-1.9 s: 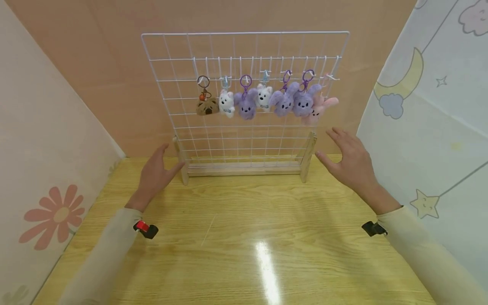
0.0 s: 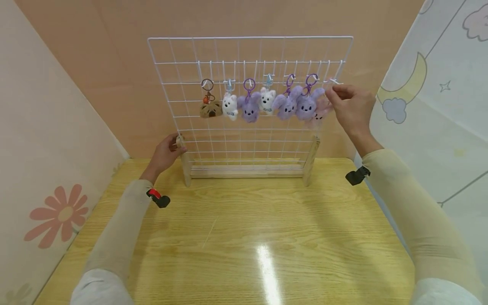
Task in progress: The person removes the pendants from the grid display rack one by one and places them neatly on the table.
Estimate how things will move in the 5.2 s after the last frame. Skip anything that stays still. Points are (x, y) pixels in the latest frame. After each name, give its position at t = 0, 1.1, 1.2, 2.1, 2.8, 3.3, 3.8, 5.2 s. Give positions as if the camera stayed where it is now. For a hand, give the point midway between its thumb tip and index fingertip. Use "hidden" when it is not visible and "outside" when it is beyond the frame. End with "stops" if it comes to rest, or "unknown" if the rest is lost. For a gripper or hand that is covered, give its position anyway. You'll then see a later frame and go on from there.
pink plush bunny keychain: (322, 111) (325, 112) (324, 114) (331, 131) (329, 163) (328, 182) (324, 200) (319, 218)
right hand: (335, 86) (342, 83) (343, 82) (351, 96) (346, 136) (345, 160) (341, 182) (332, 202)

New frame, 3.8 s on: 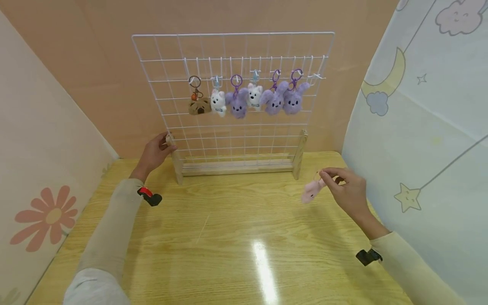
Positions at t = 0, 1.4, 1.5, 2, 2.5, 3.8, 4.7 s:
pink plush bunny keychain: (311, 191) (307, 210) (306, 209) (301, 207) (296, 207) stops
right hand: (327, 174) (319, 194) (318, 193) (307, 188) (298, 188) (291, 185) (307, 143)

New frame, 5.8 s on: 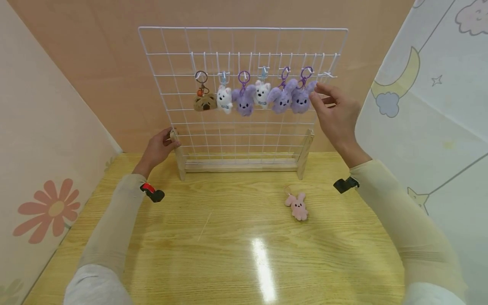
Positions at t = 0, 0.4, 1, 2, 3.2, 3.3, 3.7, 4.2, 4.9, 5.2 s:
purple plush bunny keychain: (300, 100) (300, 100) (301, 100) (299, 100) (306, 105) (307, 105) (307, 112) (303, 130) (296, 163) (290, 176)
right hand: (318, 86) (317, 77) (317, 71) (316, 67) (326, 73) (327, 74) (325, 80) (321, 103) (310, 145) (304, 160)

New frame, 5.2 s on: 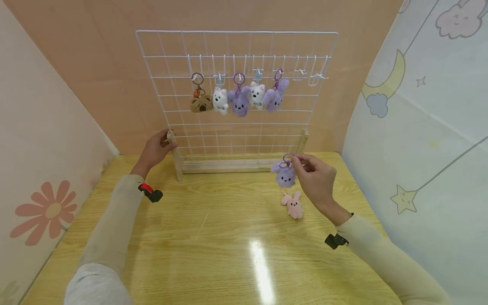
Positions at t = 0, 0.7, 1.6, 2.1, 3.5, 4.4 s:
purple plush bunny keychain: (285, 175) (279, 194) (274, 216) (273, 211) (273, 207) (273, 207)
right hand: (298, 158) (290, 184) (284, 205) (282, 197) (275, 193) (275, 190)

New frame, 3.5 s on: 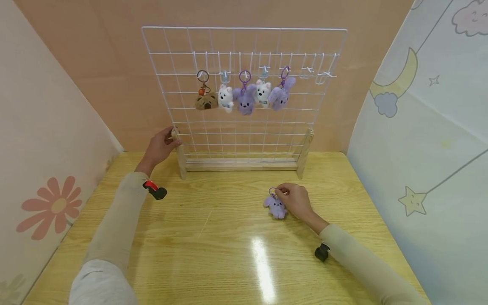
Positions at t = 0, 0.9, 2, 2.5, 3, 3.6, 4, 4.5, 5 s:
right hand: (279, 192) (280, 190) (296, 138) (301, 101) (297, 79) (293, 70) stops

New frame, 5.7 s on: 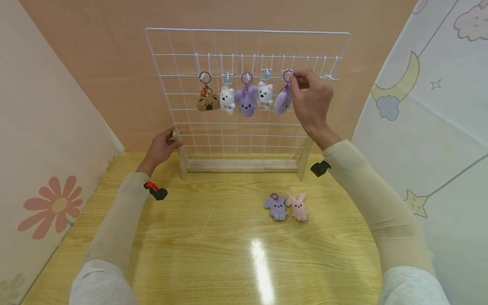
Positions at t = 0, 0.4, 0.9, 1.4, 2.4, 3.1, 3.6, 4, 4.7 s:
purple plush bunny keychain: (283, 102) (285, 104) (283, 118) (276, 138) (267, 173) (264, 189) (260, 202) (258, 207) (256, 220)
right hand: (298, 71) (300, 72) (297, 89) (289, 115) (279, 157) (274, 176) (269, 189) (268, 197) (266, 209)

